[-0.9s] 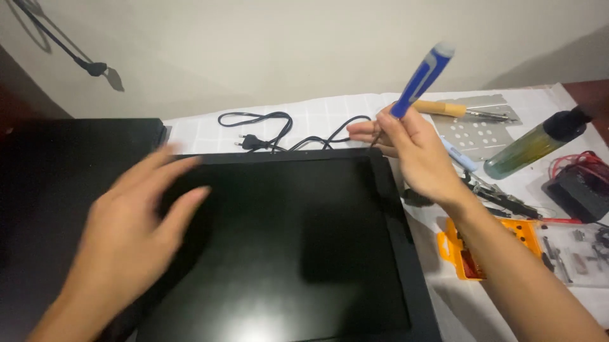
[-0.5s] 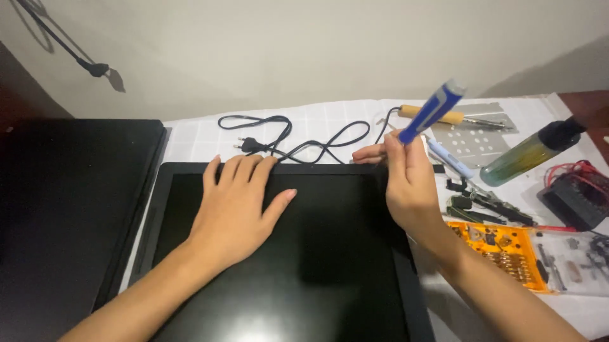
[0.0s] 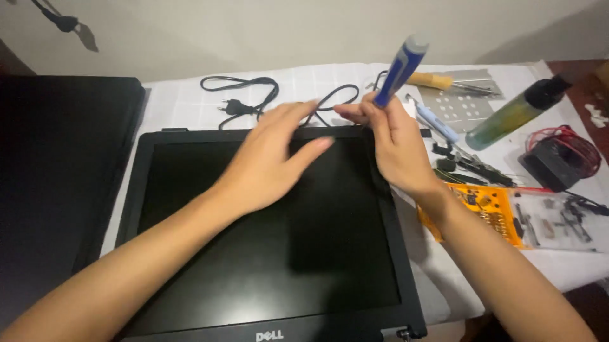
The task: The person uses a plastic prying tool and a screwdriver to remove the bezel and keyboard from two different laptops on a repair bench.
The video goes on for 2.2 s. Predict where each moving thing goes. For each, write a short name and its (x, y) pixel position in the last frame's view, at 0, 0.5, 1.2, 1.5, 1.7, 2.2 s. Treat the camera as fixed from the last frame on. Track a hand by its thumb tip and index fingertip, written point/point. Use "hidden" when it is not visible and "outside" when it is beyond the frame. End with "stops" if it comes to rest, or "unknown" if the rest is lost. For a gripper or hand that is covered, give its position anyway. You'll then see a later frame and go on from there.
blue and grey screwdriver: (394, 82) (387, 65) (403, 57) (404, 56) (399, 59) (404, 55)
left hand: (326, 142)/(317, 103) (379, 95)/(383, 74) (378, 107)/(381, 99) (379, 109)/(385, 100) (383, 110)/(371, 111) (381, 105)/(386, 96)
right hand: (371, 101)/(359, 109) (365, 106)/(349, 106) (390, 76)/(396, 40) (387, 85)/(376, 63) (382, 91)/(374, 71) (387, 86)/(373, 70)

